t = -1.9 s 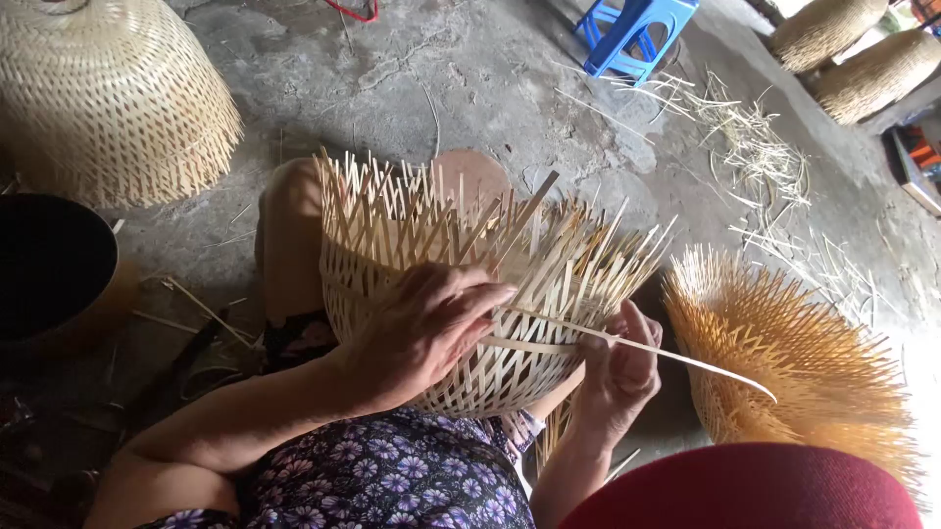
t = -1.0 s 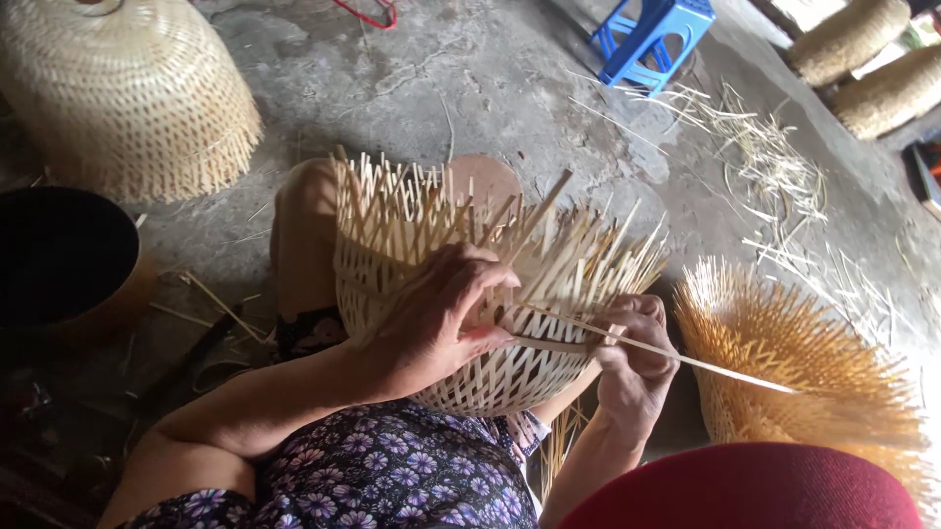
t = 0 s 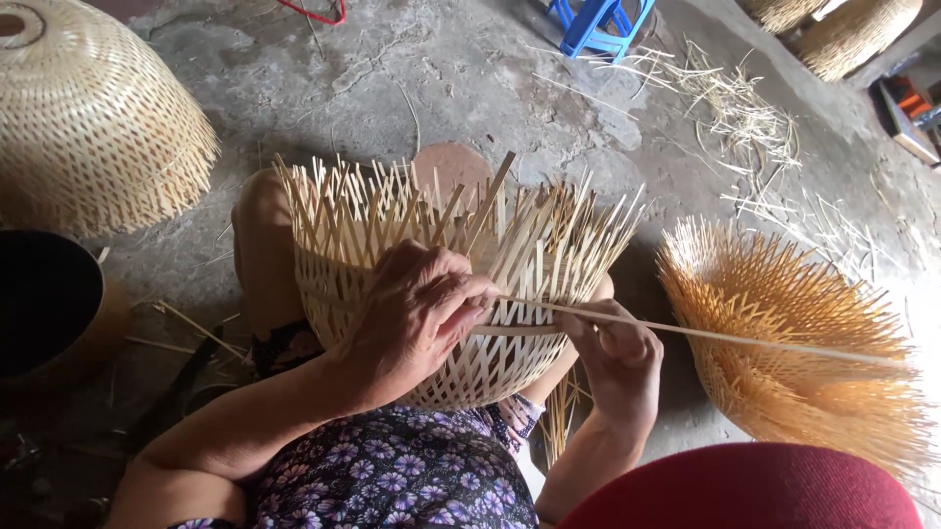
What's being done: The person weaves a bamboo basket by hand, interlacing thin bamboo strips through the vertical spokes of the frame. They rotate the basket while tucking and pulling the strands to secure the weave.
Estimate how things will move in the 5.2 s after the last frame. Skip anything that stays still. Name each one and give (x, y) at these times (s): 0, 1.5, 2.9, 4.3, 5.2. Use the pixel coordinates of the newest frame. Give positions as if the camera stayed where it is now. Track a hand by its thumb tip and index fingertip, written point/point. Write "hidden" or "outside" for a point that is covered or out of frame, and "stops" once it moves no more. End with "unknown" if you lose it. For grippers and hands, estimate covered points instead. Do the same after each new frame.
long thin bamboo weaving strip: (691, 332) (670, 341) (695, 355) (695, 363) (695, 348)
left hand: (487, 315)/(486, 288) (492, 322)/(481, 273) (490, 309)/(491, 294) (498, 286)/(498, 258) (506, 306)/(499, 283)
right hand: (567, 326)/(571, 313) (531, 295)/(550, 274) (528, 281)/(532, 248) (523, 303)/(559, 259) (526, 285)/(531, 262)

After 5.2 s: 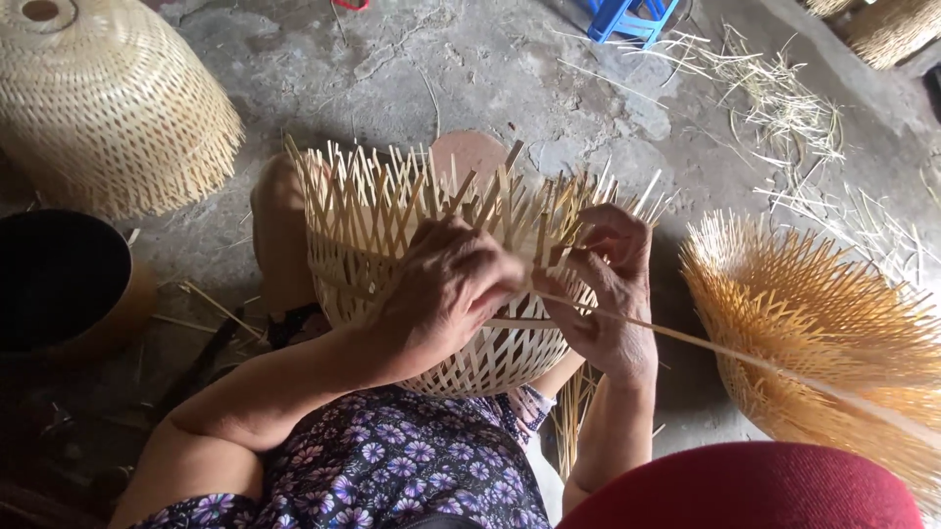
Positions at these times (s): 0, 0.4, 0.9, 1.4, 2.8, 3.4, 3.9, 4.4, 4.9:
long thin bamboo weaving strip: (713, 347) (697, 375) (691, 374) (669, 378) (657, 271) (608, 282) (596, 282) (593, 269) (596, 271)
left hand: (516, 297)/(509, 273) (511, 299)/(513, 292) (507, 310)/(498, 281) (503, 309)/(496, 291) (529, 273)/(509, 261) (530, 271)/(506, 257) (528, 311)/(516, 236) (494, 398)/(514, 354) (498, 219)/(481, 219)
right hand: (538, 276)/(543, 252) (529, 277)/(545, 262) (517, 286)/(522, 244) (511, 276)/(526, 262) (554, 274)/(570, 272) (552, 286)/(567, 283) (550, 282)/(573, 286) stops

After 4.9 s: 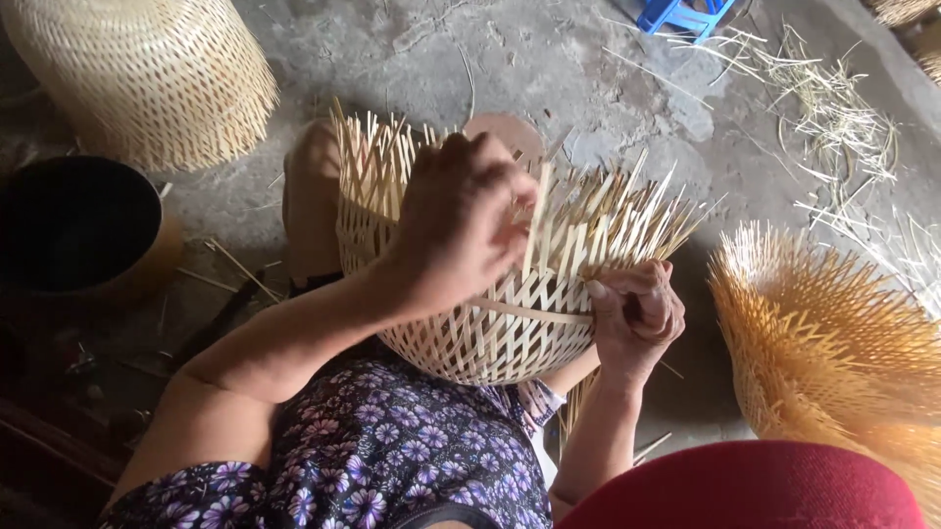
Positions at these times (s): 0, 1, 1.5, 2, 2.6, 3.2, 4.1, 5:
unfinished pale woven bamboo basket: (497, 259) (491, 258) (493, 258) (492, 259) (501, 253) (499, 267) (489, 266) (479, 271)
long thin bamboo weaving strip: (626, 275) (626, 279) (626, 278) (627, 278) (674, 302) (674, 302) (656, 360) (642, 317)
left hand: (534, 213)/(518, 211) (552, 263)/(543, 233) (570, 270)/(559, 260) (576, 276)/(587, 253) (495, 296)/(503, 266) (330, 189)/(323, 148) (516, 284)/(506, 270) (514, 288)/(504, 265)
right hand: (584, 276)/(602, 282) (582, 278)/(604, 282) (582, 275)/(601, 281) (576, 274)/(602, 279) (674, 327)/(654, 312) (648, 319)/(669, 282) (526, 264)/(553, 262) (521, 274)/(532, 262)

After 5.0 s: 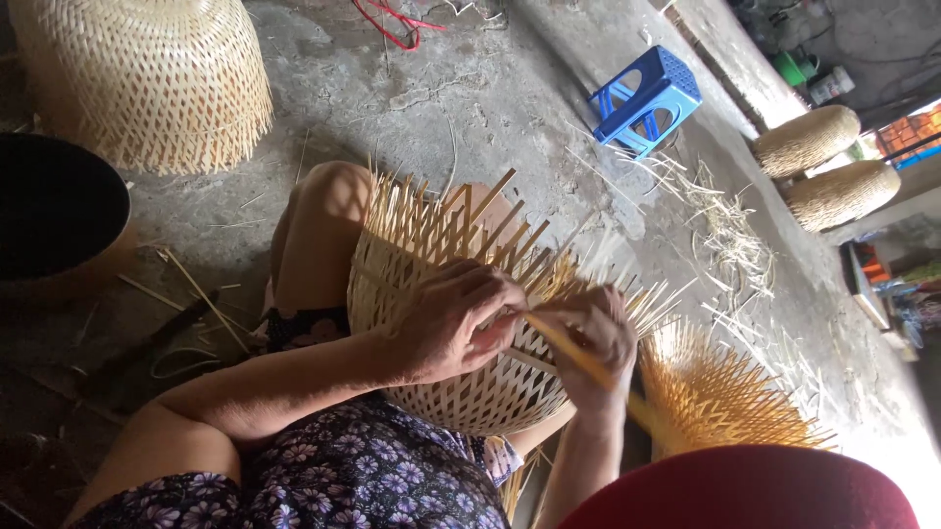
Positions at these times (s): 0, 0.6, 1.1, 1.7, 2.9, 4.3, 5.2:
unfinished pale woven bamboo basket: (488, 312) (496, 311) (495, 317) (494, 312) (509, 312) (502, 312) (500, 307)
long thin bamboo weaving strip: (603, 375) (674, 374) (610, 345) (610, 341) (598, 341) (654, 435) (655, 418)
left hand: (516, 333)/(517, 310) (515, 322)/(522, 290) (521, 286)/(539, 249) (535, 286)/(546, 238) (576, 329)/(576, 302) (553, 348)/(552, 324) (561, 339)/(556, 319)
right hand: (525, 320)/(539, 312) (582, 334)/(596, 340) (575, 337)/(586, 348) (576, 338)/(590, 346) (571, 333)/(588, 340) (567, 339)/(588, 319) (568, 340)/(590, 326)

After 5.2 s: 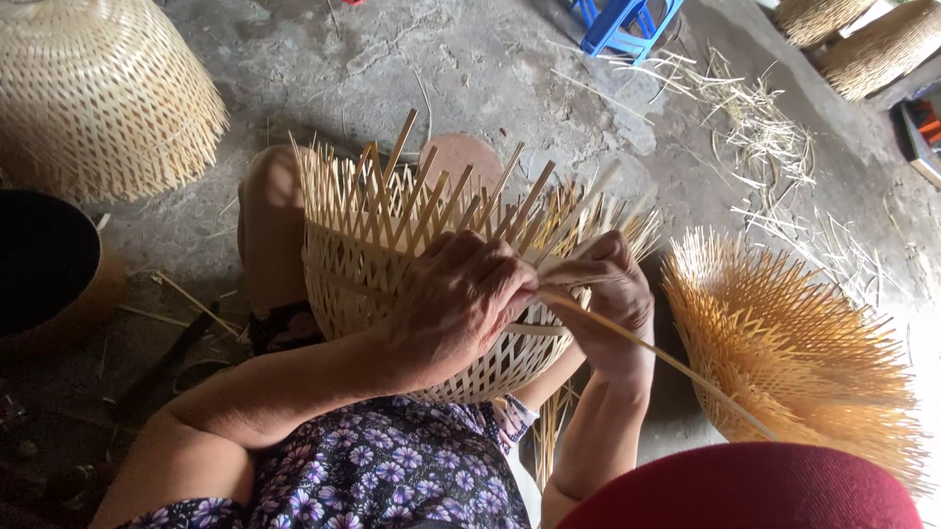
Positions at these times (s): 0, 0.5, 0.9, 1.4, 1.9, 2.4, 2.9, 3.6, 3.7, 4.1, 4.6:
long thin bamboo weaving strip: (662, 356) (657, 301) (657, 280) (600, 293) (580, 295) (579, 287) (584, 293) (664, 357) (664, 356) (691, 372) (676, 371)
left hand: (529, 299)/(518, 280) (525, 293)/(531, 268) (536, 277)/(521, 271) (413, 196)/(388, 156) (299, 197)/(314, 189) (525, 281)/(508, 277) (511, 318)/(525, 299) (514, 309)/(517, 287) stops
right hand: (538, 298)/(556, 280) (577, 290)/(597, 278) (567, 291)/(581, 287) (563, 292)/(571, 291) (536, 305)/(543, 303) (534, 297)/(544, 290) (532, 302)/(544, 293) (558, 286)/(580, 252) (547, 283)/(567, 247) (560, 280)/(579, 249) (560, 272)/(576, 247)

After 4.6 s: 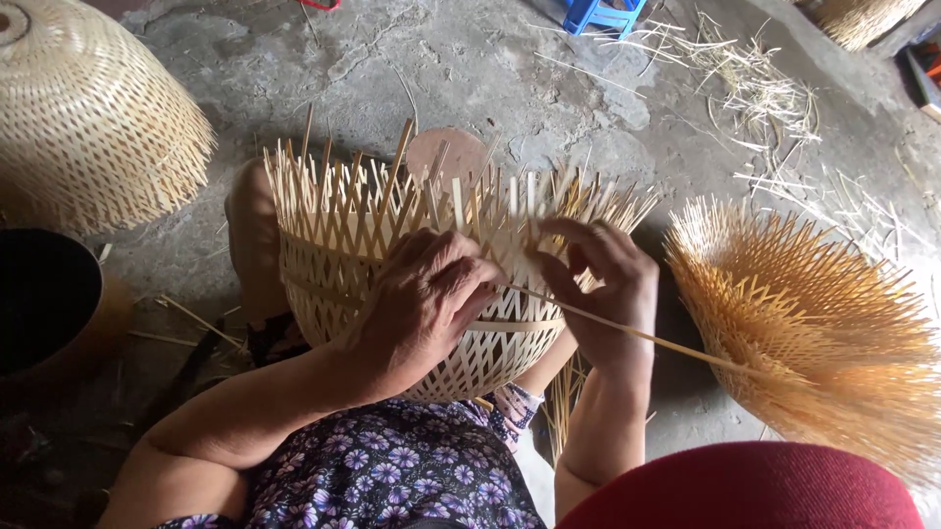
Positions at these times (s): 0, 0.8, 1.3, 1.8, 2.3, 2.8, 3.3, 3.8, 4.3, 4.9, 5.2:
long thin bamboo weaving strip: (662, 342) (679, 367) (628, 372) (655, 355) (681, 345) (673, 356) (668, 315) (670, 304) (628, 280) (683, 264) (604, 253)
left hand: (493, 299)/(489, 275) (490, 293)/(485, 275) (490, 296)/(491, 276) (495, 298)/(485, 277) (489, 292)/(489, 274) (493, 299)/(487, 271) (492, 295)/(486, 269) (492, 299)/(483, 269) (496, 279)/(482, 264) (480, 289)/(486, 268) (502, 266)/(480, 262)
right hand: (538, 252)/(549, 224) (526, 257)/(535, 214) (516, 263)/(534, 236) (513, 258)/(540, 244) (511, 267)/(522, 245) (501, 260)/(521, 245) (504, 291)/(517, 257) (495, 284)/(507, 269) (509, 283)/(528, 274) (571, 261)/(584, 263) (541, 267)/(555, 262)

